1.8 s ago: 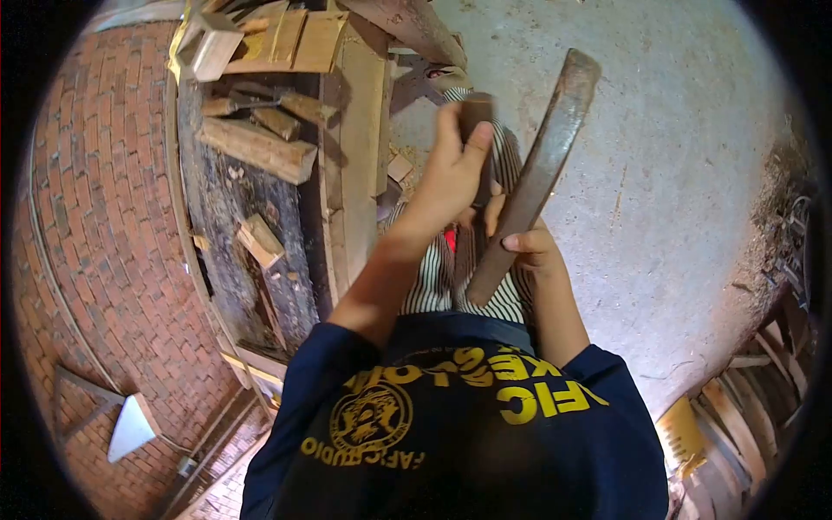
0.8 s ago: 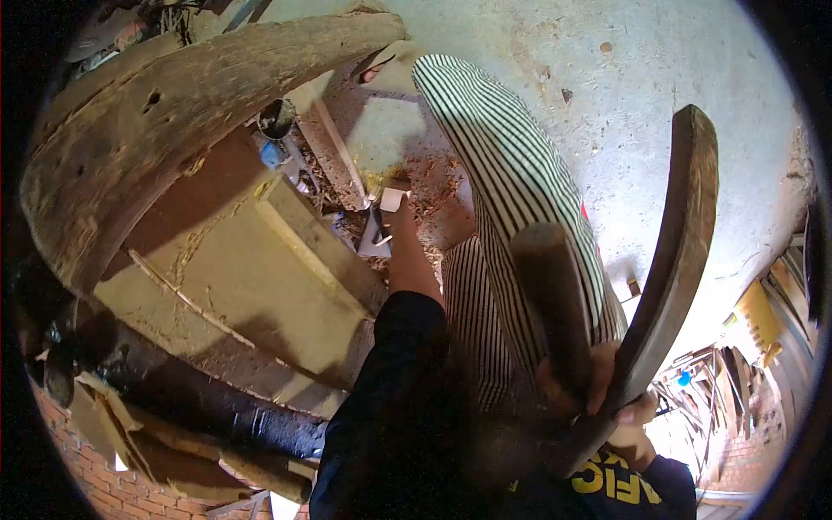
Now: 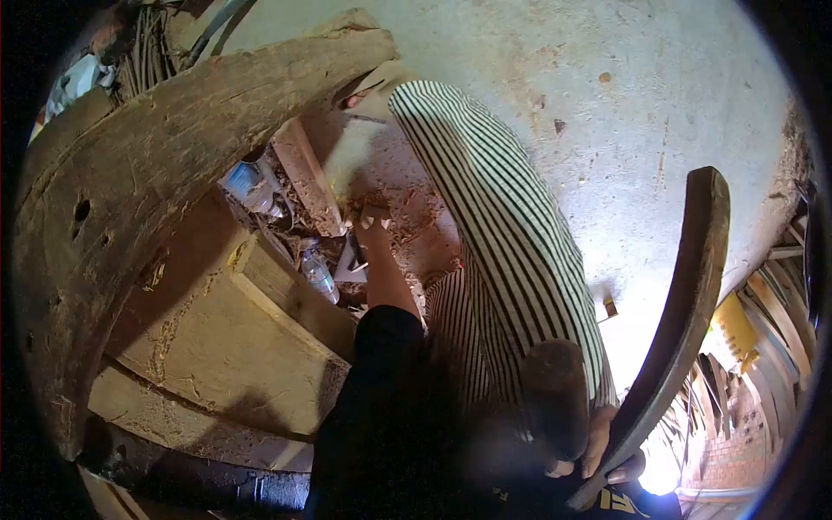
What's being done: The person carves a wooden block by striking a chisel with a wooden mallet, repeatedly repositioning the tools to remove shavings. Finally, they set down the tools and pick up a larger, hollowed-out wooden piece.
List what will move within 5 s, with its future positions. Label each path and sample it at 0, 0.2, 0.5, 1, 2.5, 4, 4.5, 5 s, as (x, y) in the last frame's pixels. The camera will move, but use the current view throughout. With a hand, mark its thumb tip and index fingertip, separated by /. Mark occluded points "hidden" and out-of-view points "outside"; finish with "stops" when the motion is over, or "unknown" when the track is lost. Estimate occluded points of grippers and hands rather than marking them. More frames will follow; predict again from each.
long dark wooden mallet stick: (680, 338) (670, 358) (656, 406) (623, 412) (568, 488) outside outside outside
chisel with round wooden handle: (556, 409) (551, 405) (564, 414) (563, 424) (498, 478) outside outside outside
small pale wooden block: (374, 217) (403, 230) (419, 253) outside outside (378, 499) (396, 508) (369, 483)
left hand: (380, 213)/(355, 219) (399, 217)/(381, 228) (433, 250)/(394, 234) (501, 519)/outside outside (362, 506)/(364, 494) outside/(374, 511) (336, 510)/(352, 478)
right hand: (632, 455)/(615, 439) (614, 476)/(596, 462) (616, 471)/(589, 453) (608, 418)/(583, 419) (535, 481)/(523, 469) outside outside outside

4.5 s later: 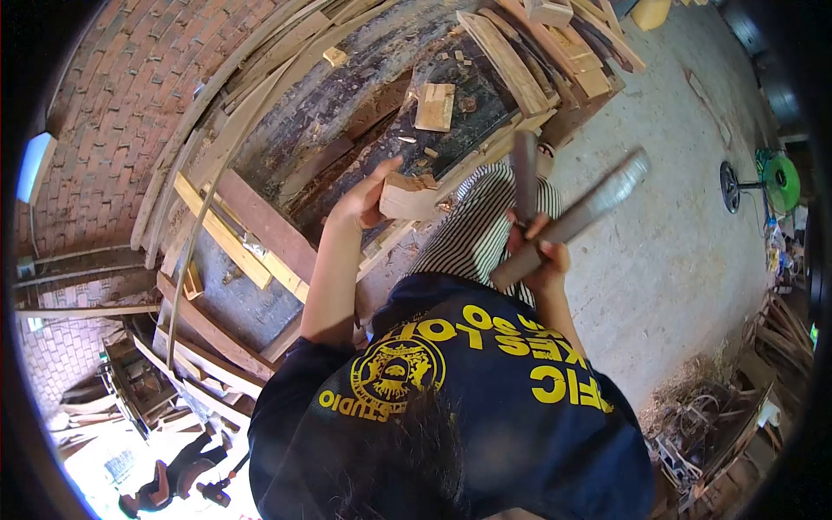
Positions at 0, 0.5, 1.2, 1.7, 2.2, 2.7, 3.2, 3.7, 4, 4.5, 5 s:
long dark wooden mallet stick: (572, 221) (484, 177) (523, 168) (576, 204) (558, 212) (558, 214) (588, 219) (607, 240) (605, 238) (624, 223) (570, 122)
chisel with round wooden handle: (525, 192) (426, 169) (423, 177) (341, 157) (360, 149) (366, 150) (399, 151) (384, 151) (400, 147) (395, 139) (398, 127)
small pale wooden block: (410, 198) (392, 173) (403, 169) (412, 166) stops
left hand: (398, 157)/(416, 167) (359, 129)/(379, 160) (419, 149)/(433, 125) (297, 106)/(298, 117) (306, 103)/(304, 112) (314, 102)/(315, 118) (393, 102)/(363, 102) (380, 102)/(341, 104) (415, 105)/(362, 102) (429, 112)/(366, 95) (436, 113)/(417, 107)
right hand: (548, 244)/(530, 233) (450, 213)/(443, 207) (477, 259)/(455, 239) (542, 236)/(542, 218) (536, 231)/(535, 234) (537, 231)/(536, 234) (566, 236)/(566, 237) (588, 251)/(590, 249) (585, 251)/(586, 250) (597, 252)/(599, 249) (622, 240)/(632, 148)

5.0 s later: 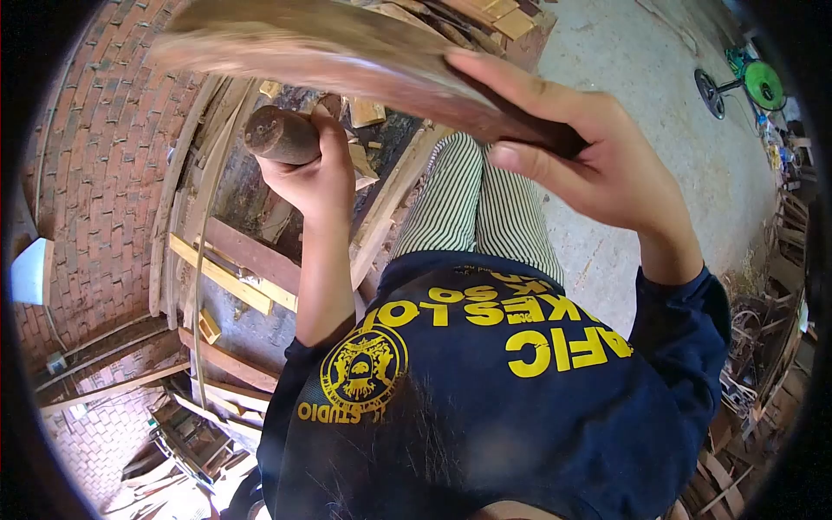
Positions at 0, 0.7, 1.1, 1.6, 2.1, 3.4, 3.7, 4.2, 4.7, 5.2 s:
long dark wooden mallet stick: (377, 71) (270, 126) (241, 83) (236, 106) (196, 114) (209, 131) (216, 111) (208, 110) (216, 117) (237, 107)
chisel with round wooden handle: (294, 139) (294, 157) (282, 139) (283, 149) (266, 146) (277, 158) (277, 149) (288, 144) stops
left hand: (323, 114)/(304, 117) (327, 114)/(273, 102) (324, 108)/(263, 98) (293, 111)/(270, 98) (291, 116)/(273, 107) (302, 128)/(275, 114) (308, 122)/(281, 109) (321, 120)/(294, 108) (323, 124)/(297, 112) (319, 130)/(302, 124)
right hand: (504, 157)/(462, 60) (425, 163)/(319, 119) (348, 117)/(192, 64) (386, 162)/(287, 105) (298, 131)/(182, 91) (304, 149)/(220, 108) (322, 146)/(257, 111) (323, 147)/(233, 106) (317, 158)/(258, 120) (344, 154)/(273, 107)

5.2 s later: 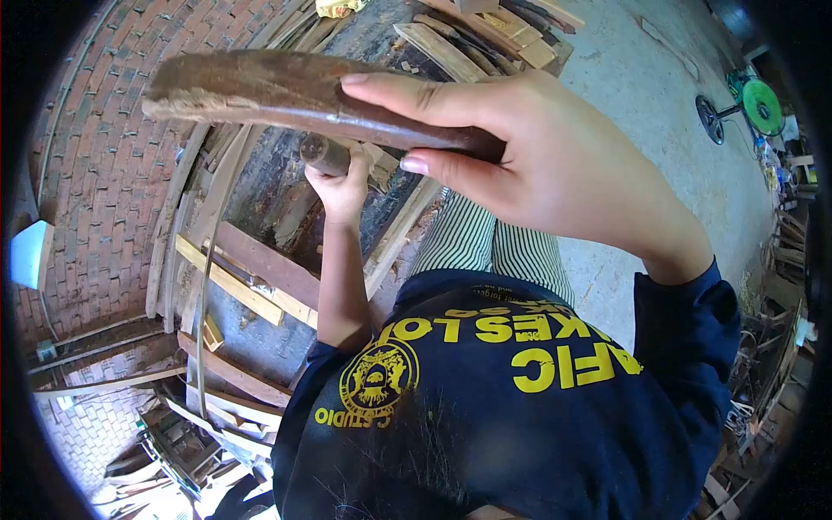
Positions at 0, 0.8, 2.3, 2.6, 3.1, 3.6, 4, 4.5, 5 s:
long dark wooden mallet stick: (325, 99) (420, 110) (448, 127) (449, 125) (452, 124) (454, 122) (456, 123) (459, 125) (399, 112)
chisel with round wooden handle: (333, 157) (309, 216) (281, 192) (282, 184) (278, 185) (275, 190) (274, 190) (278, 187) (286, 184)
left hand: (362, 141)/(346, 133) (347, 194)/(318, 188) (317, 194)/(297, 174) (310, 189)/(298, 164) (304, 174)/(296, 167) (303, 182)/(294, 173) (301, 184)/(295, 173) (307, 182)/(298, 170) (322, 175)/(310, 169)
right hand: (429, 165)/(367, 106) (507, 186)/(476, 121) (502, 204)/(494, 157) (501, 203)/(495, 157) (506, 205)/(500, 160) (507, 203)/(503, 156) (508, 205)/(503, 159) (510, 206)/(506, 162) (502, 202)/(489, 130)

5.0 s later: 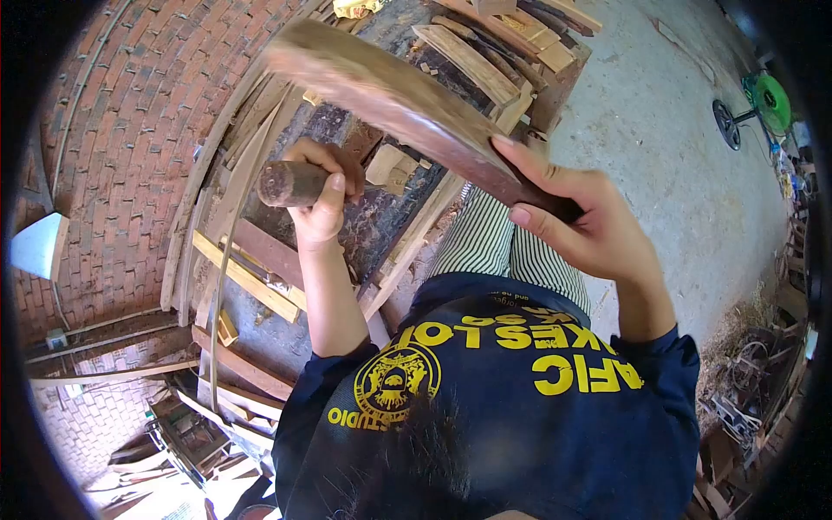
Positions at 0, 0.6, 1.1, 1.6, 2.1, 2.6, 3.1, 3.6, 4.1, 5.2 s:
long dark wooden mallet stick: (419, 114) (239, 147) (210, 121) (200, 128) (244, 108) (250, 92) (352, 81) (503, 81) (495, 163) (641, 253)
chisel with round wooden handle: (306, 183) (307, 175) (312, 177) (321, 170) (325, 172) (331, 173) (361, 184) (302, 223) (347, 214) (588, 243)
left hand: (342, 176)/(329, 169) (327, 162)/(331, 145) (354, 172)/(342, 172) (343, 155)/(346, 136) (365, 178)/(358, 169) (366, 188)/(364, 164) (394, 180)/(386, 175) (321, 203)/(312, 208) (364, 201)/(359, 210) (580, 248)/(589, 238)
right hand: (521, 207)/(509, 134) (382, 210)/(257, 168) (330, 143)/(192, 103) (346, 174)/(175, 118) (410, 197)/(288, 143) (383, 148)/(200, 89) (471, 155)/(397, 87) (566, 172)/(558, 108) (516, 216)/(516, 184) (629, 281)/(626, 260)

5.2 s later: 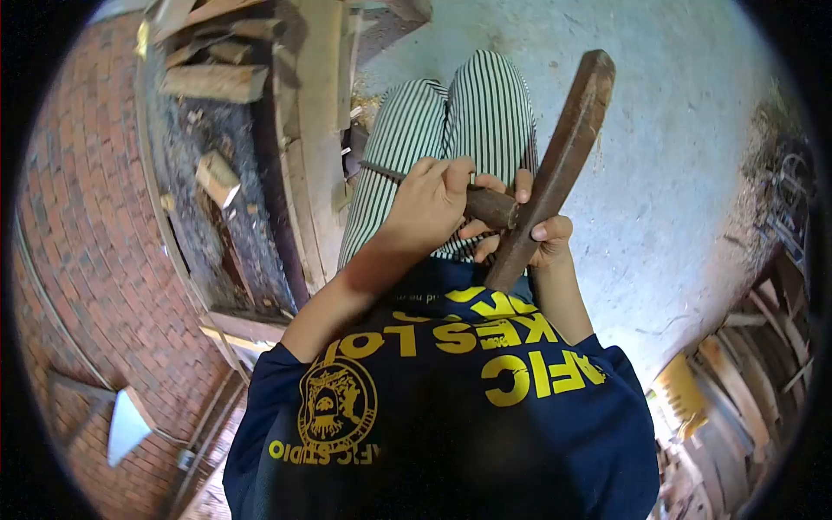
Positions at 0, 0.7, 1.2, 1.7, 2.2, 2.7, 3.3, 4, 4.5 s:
long dark wooden mallet stick: (556, 169) (579, 79) (583, 84) (573, 77) (565, 75) (549, 65) (547, 61) (560, 71) (558, 76)
chisel with round wooden handle: (452, 195) (496, 69) (500, 58) (488, 59) (485, 64) (470, 63) (464, 59) (477, 60) (477, 64)
left hand: (459, 192)/(461, 175) (492, 105)/(486, 63) (284, 159)/(253, 139) stops
right hand: (543, 233)/(525, 199) (568, 125)/(556, 110) (577, 121)/(562, 108) (568, 115)/(554, 103) (568, 108)/(555, 102) (555, 97)/(541, 94) (552, 97)/(535, 89) (557, 106)/(542, 96) (554, 111)/(538, 101)

